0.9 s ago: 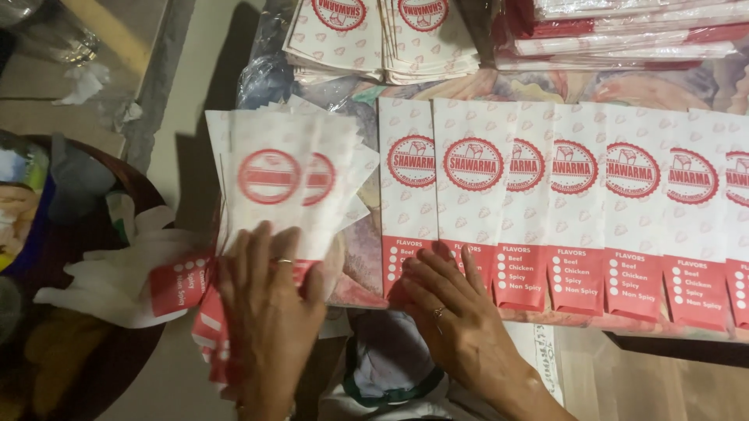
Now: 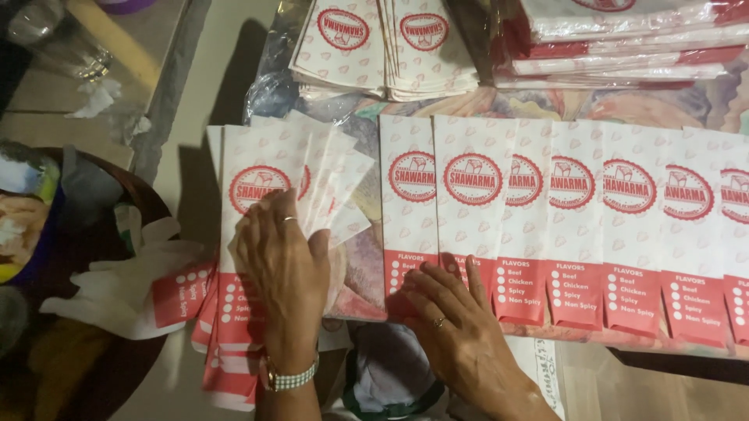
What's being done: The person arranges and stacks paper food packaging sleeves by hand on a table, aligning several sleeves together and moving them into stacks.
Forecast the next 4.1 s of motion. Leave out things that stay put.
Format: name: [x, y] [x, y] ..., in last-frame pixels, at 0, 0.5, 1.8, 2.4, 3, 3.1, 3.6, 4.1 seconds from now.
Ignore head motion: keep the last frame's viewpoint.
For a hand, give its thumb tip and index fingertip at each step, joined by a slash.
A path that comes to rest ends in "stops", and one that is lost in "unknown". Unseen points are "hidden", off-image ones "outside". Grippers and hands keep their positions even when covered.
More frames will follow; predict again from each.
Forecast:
single red and white shawarma sleeve: [187, 292] [187, 292] [332, 223] [335, 213] [341, 184] [347, 175] [386, 178] [412, 176]
left hand: [322, 232]/[288, 192] [332, 232]/[289, 191] [318, 240]/[302, 204] [314, 242]/[301, 205] [305, 245]/[290, 209] [302, 246]/[288, 210] [379, 264]/[349, 217] [383, 254]/[367, 229]
right hand: [404, 318]/[401, 293] [405, 317]/[401, 293] [349, 217]/[360, 188] [346, 220]/[360, 182] [424, 145]/[416, 108] [438, 133]/[437, 86] [495, 102]/[486, 30] [496, 85]/[494, 19]

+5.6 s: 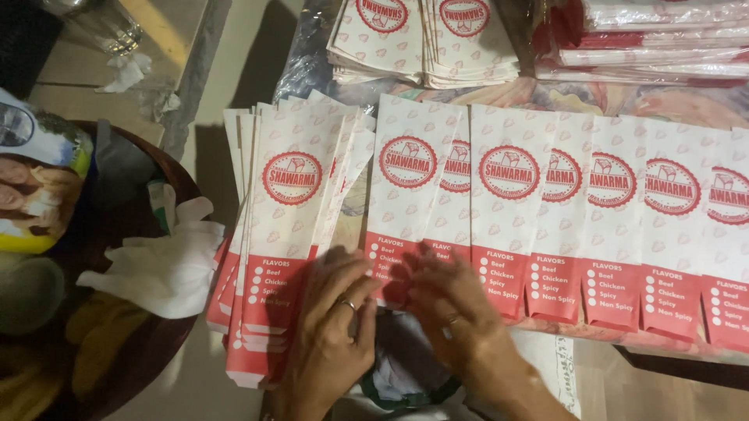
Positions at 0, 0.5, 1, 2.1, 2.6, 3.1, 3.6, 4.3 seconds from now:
left hand: [372, 293]/[378, 281] [367, 300]/[373, 286] [369, 291]/[371, 288] [376, 295]/[386, 252] [390, 288]/[385, 249] [401, 283]/[421, 255] [461, 293]/[456, 251] [584, 297]/[573, 273]
right hand: [406, 310]/[403, 292] [389, 310]/[381, 298] [391, 302]/[388, 301] [407, 294]/[390, 291] [441, 301]/[440, 295] [519, 302]/[517, 289] [506, 305]/[509, 288] outside

